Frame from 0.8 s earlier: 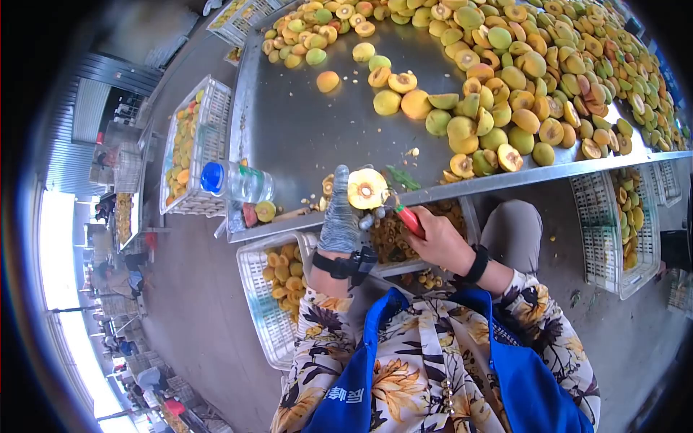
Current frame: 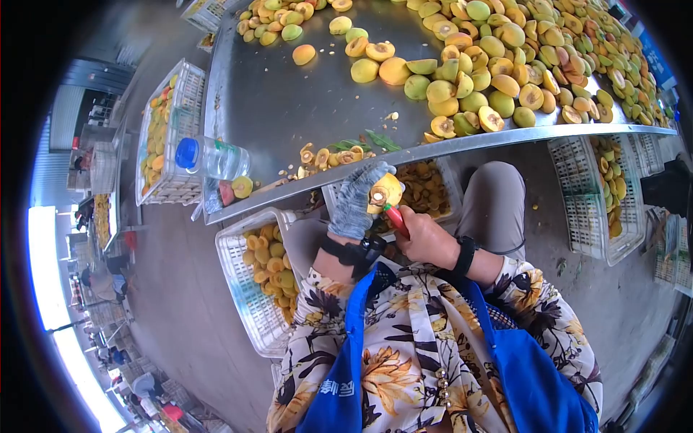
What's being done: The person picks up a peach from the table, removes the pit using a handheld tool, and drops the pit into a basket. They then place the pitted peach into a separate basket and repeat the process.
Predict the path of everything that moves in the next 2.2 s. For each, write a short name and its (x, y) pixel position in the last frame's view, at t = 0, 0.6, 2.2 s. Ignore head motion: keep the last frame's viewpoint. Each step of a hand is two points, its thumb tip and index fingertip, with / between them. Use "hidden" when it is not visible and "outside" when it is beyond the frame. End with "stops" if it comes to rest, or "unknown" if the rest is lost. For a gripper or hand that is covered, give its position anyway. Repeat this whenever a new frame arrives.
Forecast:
left hand: (389, 186)/(385, 170) (357, 171)/(371, 167) (255, 230)/(246, 226)

